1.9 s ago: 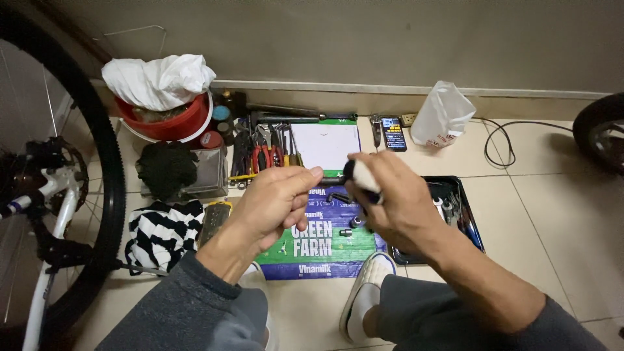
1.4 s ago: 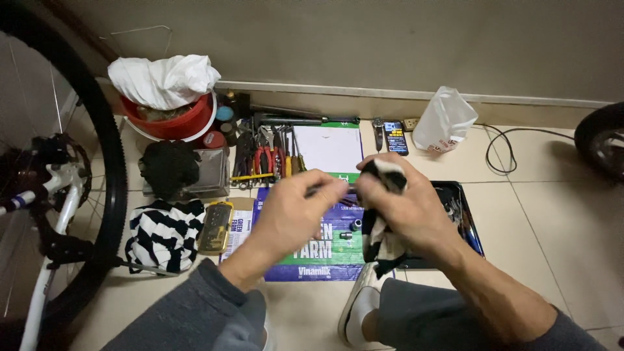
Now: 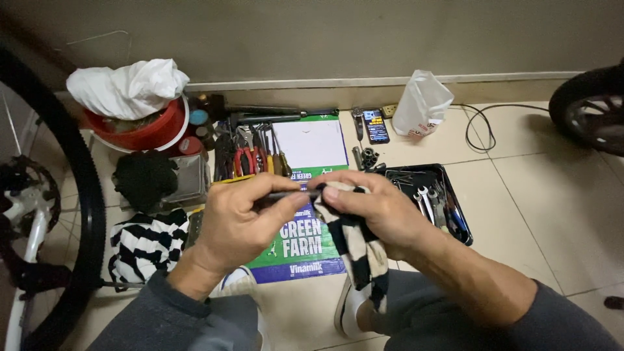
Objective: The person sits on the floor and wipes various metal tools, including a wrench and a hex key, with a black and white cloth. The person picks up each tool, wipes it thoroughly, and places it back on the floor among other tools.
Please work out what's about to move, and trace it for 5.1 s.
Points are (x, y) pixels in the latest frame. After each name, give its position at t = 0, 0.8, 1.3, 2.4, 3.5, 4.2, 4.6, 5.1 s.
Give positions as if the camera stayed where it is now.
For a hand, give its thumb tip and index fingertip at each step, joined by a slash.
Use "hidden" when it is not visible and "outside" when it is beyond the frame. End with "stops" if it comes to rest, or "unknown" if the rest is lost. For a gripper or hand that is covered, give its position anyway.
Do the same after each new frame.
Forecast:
black and white striped wiping cloth: (355, 242) (351, 224) (355, 228) (358, 217) (319, 195) (326, 198) (324, 202) (325, 205)
dark L-shaped socket wrench: (297, 194) (303, 186) (304, 188) (307, 183) (294, 187) (288, 192) (291, 193) (295, 196)
left hand: (302, 198)/(303, 192) (306, 183)/(301, 187) (312, 183)/(303, 193) (303, 176)/(298, 188) (279, 158)/(293, 171) (270, 160)/(289, 170) (272, 158)/(292, 167) (287, 169)/(299, 167)
right hand: (325, 194)/(308, 187) (324, 193)/(317, 185) (324, 194)/(322, 189) (332, 156)/(322, 164) (310, 204)/(303, 176) (317, 210)/(304, 182) (317, 205)/(310, 189) (316, 209)/(309, 195)

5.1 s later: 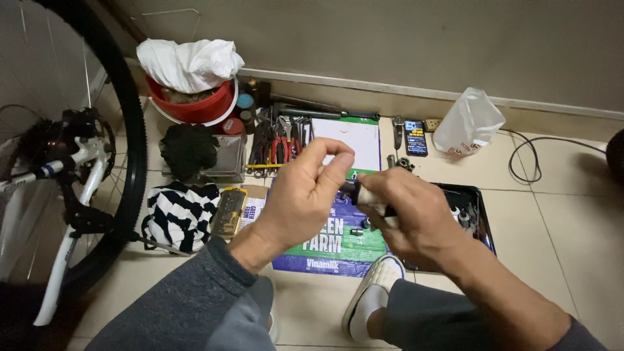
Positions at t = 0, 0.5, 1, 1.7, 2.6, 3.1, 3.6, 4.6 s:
black and white striped wiping cloth: (372, 200) (361, 203) (399, 215) (359, 199) (392, 202) (395, 218) (408, 224) (384, 166)
dark L-shaped socket wrench: (345, 185) (349, 183) (352, 181) (338, 189) (339, 185) (346, 174) (359, 179) (359, 180)
left hand: (345, 158)/(354, 158) (359, 166)/(362, 168) (369, 186)/(363, 169) (347, 160)/(331, 192) (329, 151)/(321, 181) (347, 155)/(334, 167) (359, 177)/(352, 175) (368, 185)/(366, 199)
right hand: (361, 203)/(358, 187) (356, 205)/(352, 189) (376, 209)/(367, 198) (366, 203)/(364, 201) (380, 192)/(368, 171) (373, 184)/(365, 161) (385, 176)/(376, 170) (379, 171)/(379, 130)

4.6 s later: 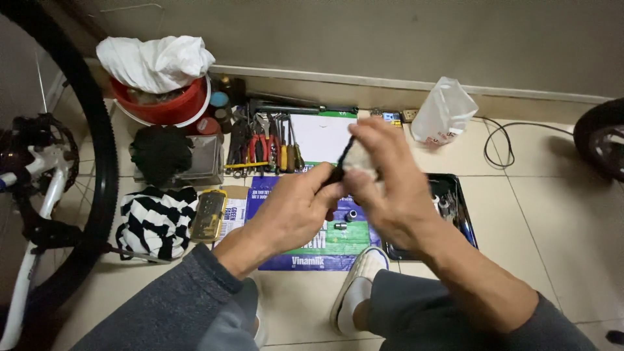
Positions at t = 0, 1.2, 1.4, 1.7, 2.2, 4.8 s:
black and white striped wiping cloth: (358, 161) (366, 193) (389, 214) (369, 230) (367, 204) hidden
dark L-shaped socket wrench: (334, 176) (332, 200) (324, 197) (335, 208) (326, 184) (341, 114)
left hand: (344, 181)/(343, 195) (330, 217)/(329, 219) (325, 214)/(317, 216) (324, 219)/(316, 218) (318, 190)/(316, 196) unknown
right hand: (351, 166)/(351, 124) (359, 204)/(347, 174) (369, 197)/(366, 201) (343, 216)/(329, 205) (346, 174)/(349, 175) (347, 118)/(348, 116)

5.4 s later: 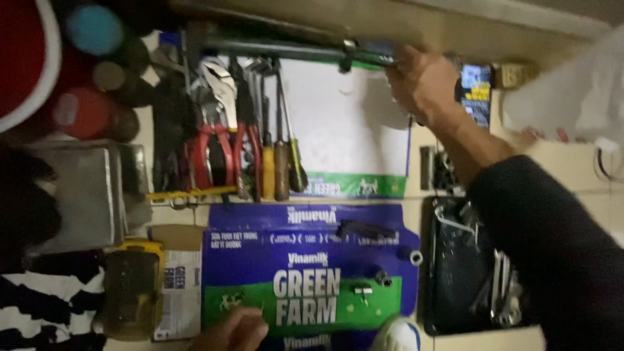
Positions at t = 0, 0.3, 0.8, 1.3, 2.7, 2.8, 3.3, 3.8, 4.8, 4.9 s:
dark L-shaped socket wrench: (367, 231) (367, 231) (362, 226) (376, 248) hidden hidden hidden hidden hidden hidden
left hand: (268, 322)/(262, 318) (284, 338)/(284, 335) outside outside unknown
right hand: (390, 63)/(396, 63) (426, 192)/(405, 176) (388, 237)/(384, 229) (410, 257)/(409, 254) unknown

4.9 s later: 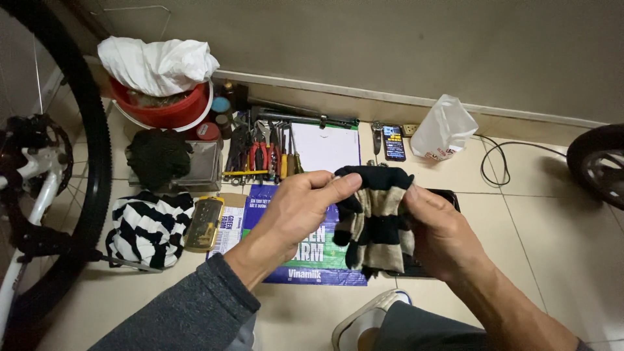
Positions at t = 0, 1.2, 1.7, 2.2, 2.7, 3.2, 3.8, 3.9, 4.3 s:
black and white striped wiping cloth: (375, 218) (387, 264) (379, 206) (398, 260) (400, 191) (376, 241) (372, 223) (376, 241) (369, 223)
dark L-shaped socket wrench: hidden (339, 216) (349, 206) (362, 200) (368, 201) hidden hidden hidden hidden
left hand: (359, 177)/(343, 201) (365, 220)/(362, 213) (348, 189)/(348, 213) (348, 192)/(353, 208) (349, 191)/(347, 208) (368, 215)/(358, 224) (367, 205)/(362, 210) (371, 206)/(364, 214) (364, 201)/(354, 213)
right hand: (405, 190)/(375, 192) (372, 255)/(360, 231) (381, 223)/(382, 211) (380, 212)/(376, 217) (411, 200)/(414, 185) (369, 222)/(368, 222) (370, 231)/(369, 206) (389, 214)/(372, 204) (379, 230)/(379, 216)

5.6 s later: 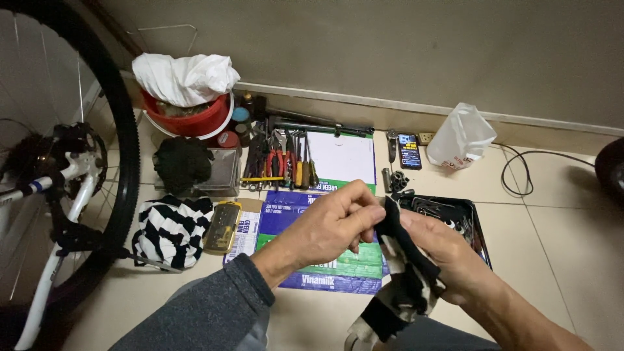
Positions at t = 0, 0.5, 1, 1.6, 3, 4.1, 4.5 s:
black and white striped wiping cloth: (402, 273) (407, 262) (398, 256) (390, 248) (388, 231) (389, 234) (405, 237)
dark L-shaped socket wrench: hidden hidden hidden (366, 189) (372, 179) (356, 244) (393, 204)
left hand: (381, 212)/(377, 220) (384, 205)/(377, 215) (378, 194)/(374, 206) (361, 179)/(359, 191) (361, 169)/(364, 178) (383, 199)/(374, 213) (388, 201)/(382, 222)
right hand: (396, 217)/(380, 240) (404, 214)/(376, 227) (399, 209)/(381, 225) (389, 217)/(376, 214) (396, 210)/(387, 200) (394, 216)/(390, 197) (417, 202)/(416, 196)

